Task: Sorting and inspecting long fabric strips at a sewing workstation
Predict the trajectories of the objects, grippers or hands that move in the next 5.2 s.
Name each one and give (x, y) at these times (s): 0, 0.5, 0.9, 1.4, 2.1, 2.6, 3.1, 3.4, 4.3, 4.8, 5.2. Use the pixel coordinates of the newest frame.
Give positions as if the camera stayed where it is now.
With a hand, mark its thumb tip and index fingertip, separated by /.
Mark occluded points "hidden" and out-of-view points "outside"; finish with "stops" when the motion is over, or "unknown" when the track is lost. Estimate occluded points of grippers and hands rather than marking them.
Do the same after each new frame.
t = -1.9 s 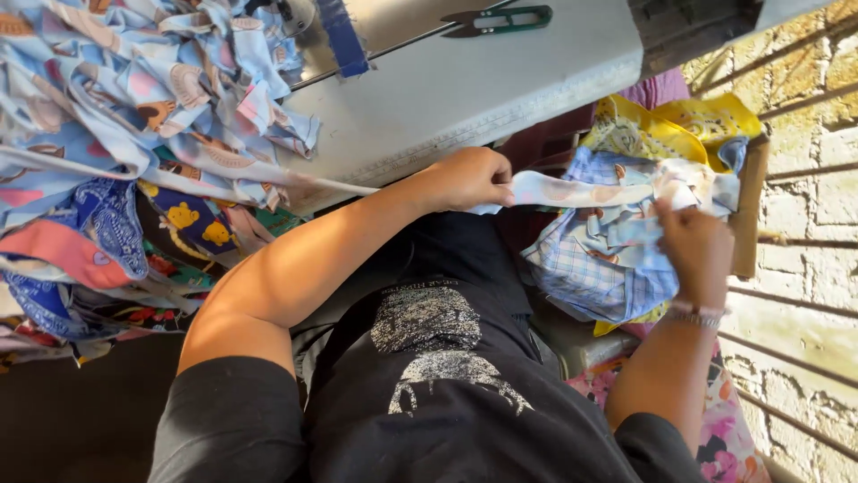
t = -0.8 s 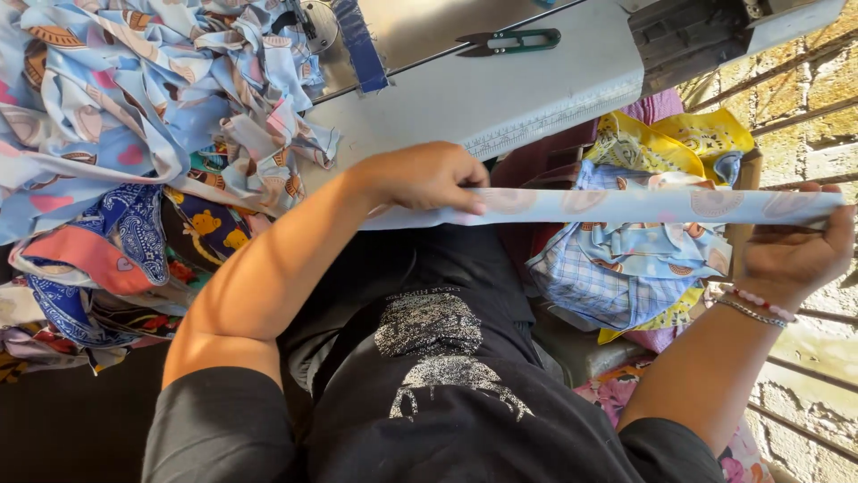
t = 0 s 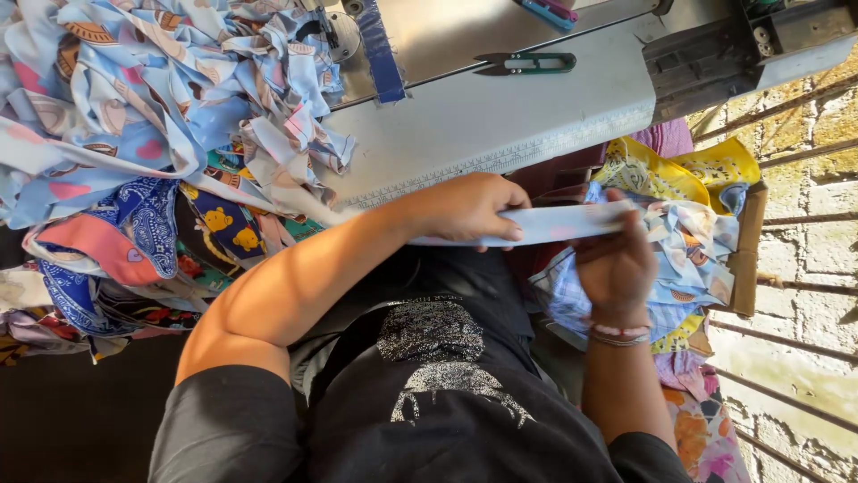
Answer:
long light blue printed fabric strip: (556, 223) (596, 218) (565, 212) (543, 209) (552, 205) (532, 212) (674, 239) (631, 237) (505, 206) (507, 237) (525, 243)
left hand: (523, 236)/(522, 229) (478, 218)/(469, 216) (526, 211)/(518, 216) (528, 229)/(525, 228) (411, 168)/(402, 170) (423, 163)/(409, 141) (670, 243)/(650, 240) (543, 230)/(530, 237) (484, 215)/(504, 230) (470, 235)/(497, 207) (417, 202)/(454, 181)
right hand: (637, 216)/(612, 192) (822, 228)/(813, 214) (713, 216)/(702, 238) (585, 202)/(559, 187) (777, 223)/(768, 227) (798, 210)/(790, 213) (737, 215)/(749, 214) (797, 249)/(806, 259) (539, 219)/(497, 193) (651, 222)/(650, 213) (803, 252)/(785, 260)

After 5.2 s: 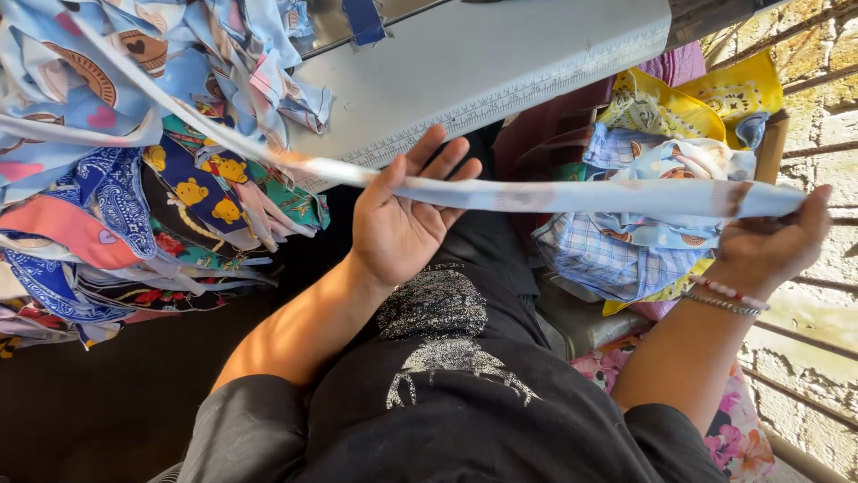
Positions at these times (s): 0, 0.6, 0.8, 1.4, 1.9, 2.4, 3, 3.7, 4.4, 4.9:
long light blue printed fabric strip: (523, 197) (511, 167) (482, 155) (480, 153) (492, 193) (485, 158) (488, 156) (425, 157) (507, 150) (536, 251)
left hand: (402, 160)/(442, 133) (478, 135)/(513, 115) (434, 142)/(458, 118) (231, 82)/(274, 41) (298, 80)/(344, 51) (205, 36)/outside (241, 59)/(278, 16) (262, 64)/(308, 17) (351, 61)/(396, 27) (516, 235)/(537, 261)
right hand: (822, 186)/(801, 195) (555, 194)/(489, 183) (590, 154)/(556, 134) (807, 155)/(813, 150) (730, 158)/(714, 174) (764, 128)/(748, 136) (709, 151)/(739, 151) (482, 174)/(502, 142) (741, 154)/(796, 135) (851, 188)/(801, 210)

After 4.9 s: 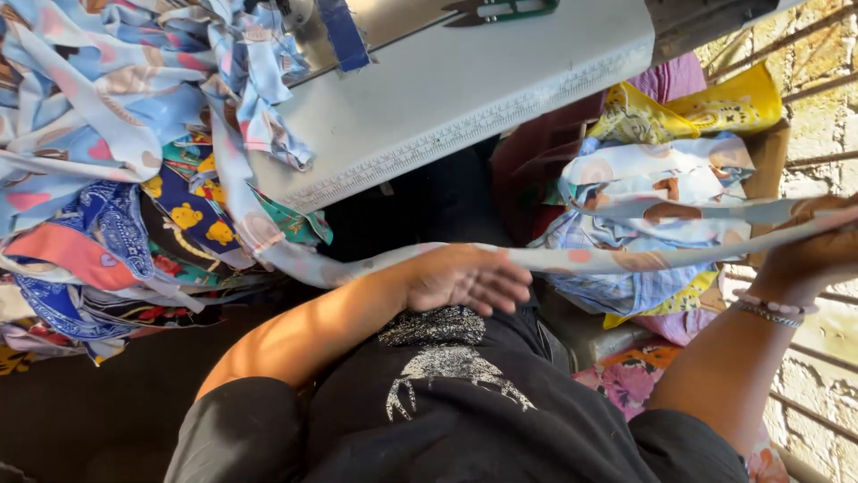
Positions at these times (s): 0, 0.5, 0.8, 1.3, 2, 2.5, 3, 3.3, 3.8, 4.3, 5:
long light blue printed fabric strip: (536, 260) (493, 240) (494, 234) (524, 162) (548, 197) (525, 200) (493, 176) (520, 143) (528, 141) (456, 152) (496, 136)
left hand: (506, 249)/(530, 274) (658, 261)/(650, 202) (656, 292)/(662, 212) (474, 170)/(467, 125) (406, 144)/(454, 120) (392, 143)/(434, 132) (446, 150)/(470, 108) (358, 131)/(403, 90) (348, 94)/(385, 66) (428, 134)/(453, 96) (527, 260)/(548, 249)
right hand: outside/(808, 216) (702, 130)/(756, 90) (680, 132)/(685, 96) (733, 137)/(789, 98) (842, 220)/outside (723, 222)/(775, 182) (545, 165)/(555, 130) (708, 136)/(744, 111) outside (481, 170)/(510, 120) (729, 136)/(759, 174)

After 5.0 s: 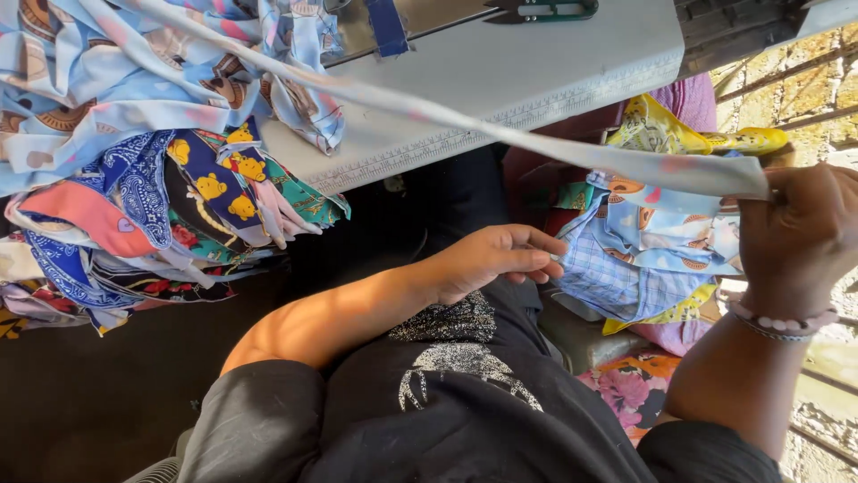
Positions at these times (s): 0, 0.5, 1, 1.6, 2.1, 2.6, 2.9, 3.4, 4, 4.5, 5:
long light blue printed fabric strip: (516, 138) (488, 185) (496, 169) (520, 147) (506, 127) (571, 183) (525, 169) (497, 177) (509, 135) (523, 126) (496, 175)
left hand: (545, 259)/(564, 250) (601, 311)/(616, 315) (602, 259)/(625, 228) (470, 106)/(492, 76) (259, 58)/(287, 12) (489, 145)/(515, 134) (506, 175)/(509, 196) (478, 188)/(486, 199) (524, 237)/(543, 218) (557, 286)/(585, 279) (588, 311)/(619, 284)
right hand: (743, 156)/(767, 194) (653, 243)/(656, 261) (656, 193)/(668, 199) (684, 219)/(680, 217) (795, 185)/(799, 184) unknown

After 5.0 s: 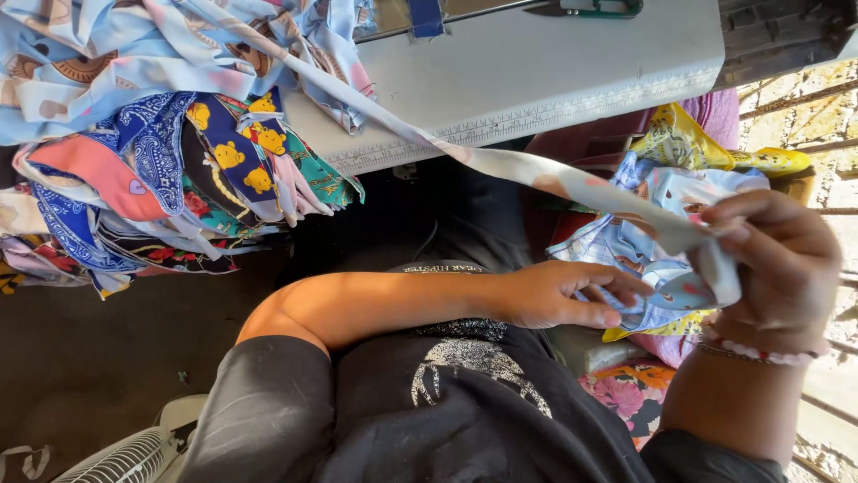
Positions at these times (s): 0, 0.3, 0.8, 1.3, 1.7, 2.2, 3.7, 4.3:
long light blue printed fabric strip: (530, 170) (515, 233) (552, 120) (508, 96) (507, 103) (571, 144) (503, 46) (565, 145)
left hand: (613, 318)/(646, 293) (611, 271)/(633, 255) (516, 115)/(558, 83) (414, 89)/(455, 22) (209, 39)/outside (431, 92)/(468, 56) outside (514, 124)/(545, 86)
right hand: (730, 224)/(720, 216) (705, 233)/(695, 234) (630, 199)/(626, 188) (576, 211)/(582, 141) (609, 134)/(569, 94) outside (781, 172)/(779, 156) (783, 208)/(775, 181)

